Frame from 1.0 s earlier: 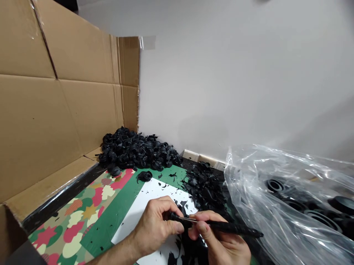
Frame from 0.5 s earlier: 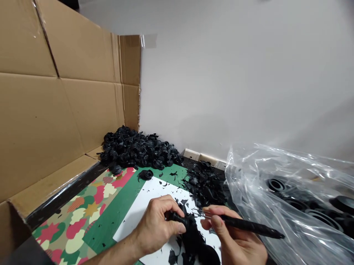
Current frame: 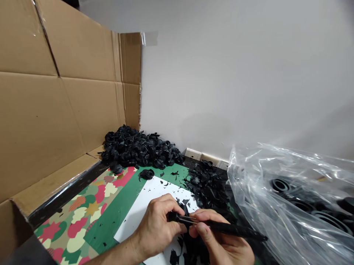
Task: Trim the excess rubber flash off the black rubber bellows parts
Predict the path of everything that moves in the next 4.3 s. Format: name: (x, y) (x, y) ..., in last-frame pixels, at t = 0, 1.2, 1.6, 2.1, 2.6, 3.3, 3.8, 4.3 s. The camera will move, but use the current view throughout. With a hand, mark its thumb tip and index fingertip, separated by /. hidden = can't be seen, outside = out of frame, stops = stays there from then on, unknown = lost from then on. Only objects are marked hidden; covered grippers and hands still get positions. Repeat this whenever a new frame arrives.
black-handled trimming tool: (224, 228) (232, 220) (225, 229) (219, 227) (223, 229) (229, 232) (224, 231) (213, 244)
left hand: (186, 225)/(186, 223) (179, 221)/(184, 216) (183, 219)/(184, 215) (183, 221)/(183, 217) (178, 223)/(183, 223) (183, 221)/(183, 220) (184, 221)/(184, 220) (181, 225)/(185, 229)
right hand: (201, 221)/(199, 219) (220, 217)/(209, 218) (203, 225)/(196, 219) (199, 221)/(194, 217) unknown

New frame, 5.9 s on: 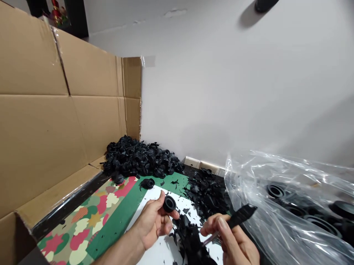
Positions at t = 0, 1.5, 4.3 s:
black-handled trimming tool: hidden (207, 243) (185, 242)
black rubber bellows: (169, 204) (180, 232) (158, 242)
left hand: (165, 185)/(169, 206) (179, 204)/(180, 233) (163, 226)/(152, 243)

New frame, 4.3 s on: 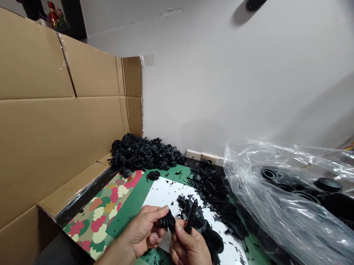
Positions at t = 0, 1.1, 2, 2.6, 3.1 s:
black-handled trimming tool: (191, 219) (190, 219) (191, 220) (193, 221) (198, 221)
left hand: (171, 205)/(163, 221) (171, 206)/(161, 221) (174, 212)/(167, 218) (174, 229)/(171, 214) (176, 226)/(173, 212)
right hand: (180, 220)/(175, 231) (177, 220)/(174, 230) (179, 219)/(175, 232) (178, 220)/(175, 226) (182, 220)/(180, 224)

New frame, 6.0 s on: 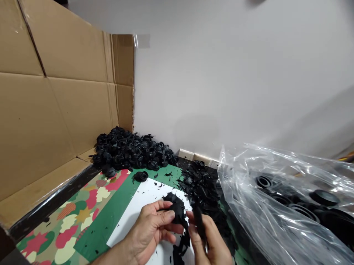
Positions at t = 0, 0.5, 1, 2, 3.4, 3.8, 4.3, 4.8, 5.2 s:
black-handled trimming tool: (200, 227) (209, 231) (200, 233) (210, 211) (211, 218) (193, 212) (195, 212) (195, 212) (217, 203)
black rubber bellows: (175, 212) (177, 226) (176, 234) (172, 211) (169, 207) (174, 214) (173, 213) (176, 218) (182, 223)
ragged black rubber piece with flash: (180, 232) (181, 246) (180, 255) (180, 228) (179, 210) (178, 200) (176, 199) (179, 203) (197, 209)
left hand: (179, 211)/(170, 206) (191, 243)/(185, 218) (182, 236)/(188, 234) (174, 200)/(174, 199) (170, 198)/(165, 205) (185, 217)/(171, 214) (186, 218)/(176, 221) (183, 222)/(175, 233) (190, 223)/(186, 234)
right hand: (190, 224)/(185, 215) (190, 222)/(186, 223) (188, 222)/(187, 237) (199, 206)/(196, 208) (194, 209)/(192, 212) (182, 208)/(179, 207) (179, 209)/(178, 210) (185, 209)/(182, 217) (210, 196)/(206, 203)

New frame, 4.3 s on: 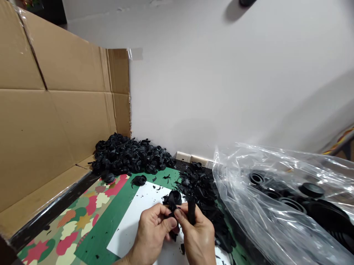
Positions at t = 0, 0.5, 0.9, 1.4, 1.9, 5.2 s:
black-handled trimming tool: (191, 212) (192, 212) (213, 202) (208, 214) (206, 215) hidden
black rubber bellows: (170, 214) (174, 219) (179, 222) (172, 212) (168, 213) (171, 224)
ragged black rubber piece with flash: (174, 200) (177, 204) (193, 209) (182, 209) stops
left hand: (183, 218)/(173, 222) (180, 222)/(173, 233) (186, 221)/(183, 233) (174, 209)/(175, 216) (172, 227)/(169, 205) (175, 235)/(173, 217)
right hand: (176, 210)/(176, 211) (182, 209)/(180, 218) (206, 196)/(203, 203) (194, 205)/(190, 208) (191, 209)/(191, 210) unknown

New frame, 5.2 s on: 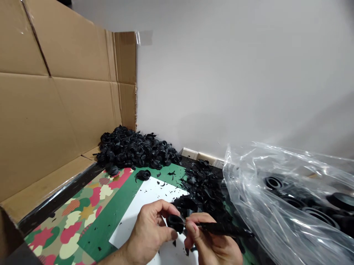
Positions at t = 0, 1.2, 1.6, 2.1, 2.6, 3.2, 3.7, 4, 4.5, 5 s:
black-handled trimming tool: hidden (224, 227) (213, 227) (209, 233) (207, 218) (231, 214) (226, 216) (216, 226) (210, 230) (210, 218)
black rubber bellows: (175, 222) (173, 213) (175, 217) (175, 216) (176, 221) (174, 215) (174, 215) (175, 217) (175, 217) (177, 221)
left hand: (179, 235)/(177, 216) (174, 227)/(172, 206) (175, 230)/(174, 210) (177, 229)/(173, 210) (178, 234)/(174, 213) (175, 229)/(172, 211) (174, 229)/(172, 211) (176, 230)/(172, 211) (177, 231)/(172, 212) (179, 236)/(174, 214)

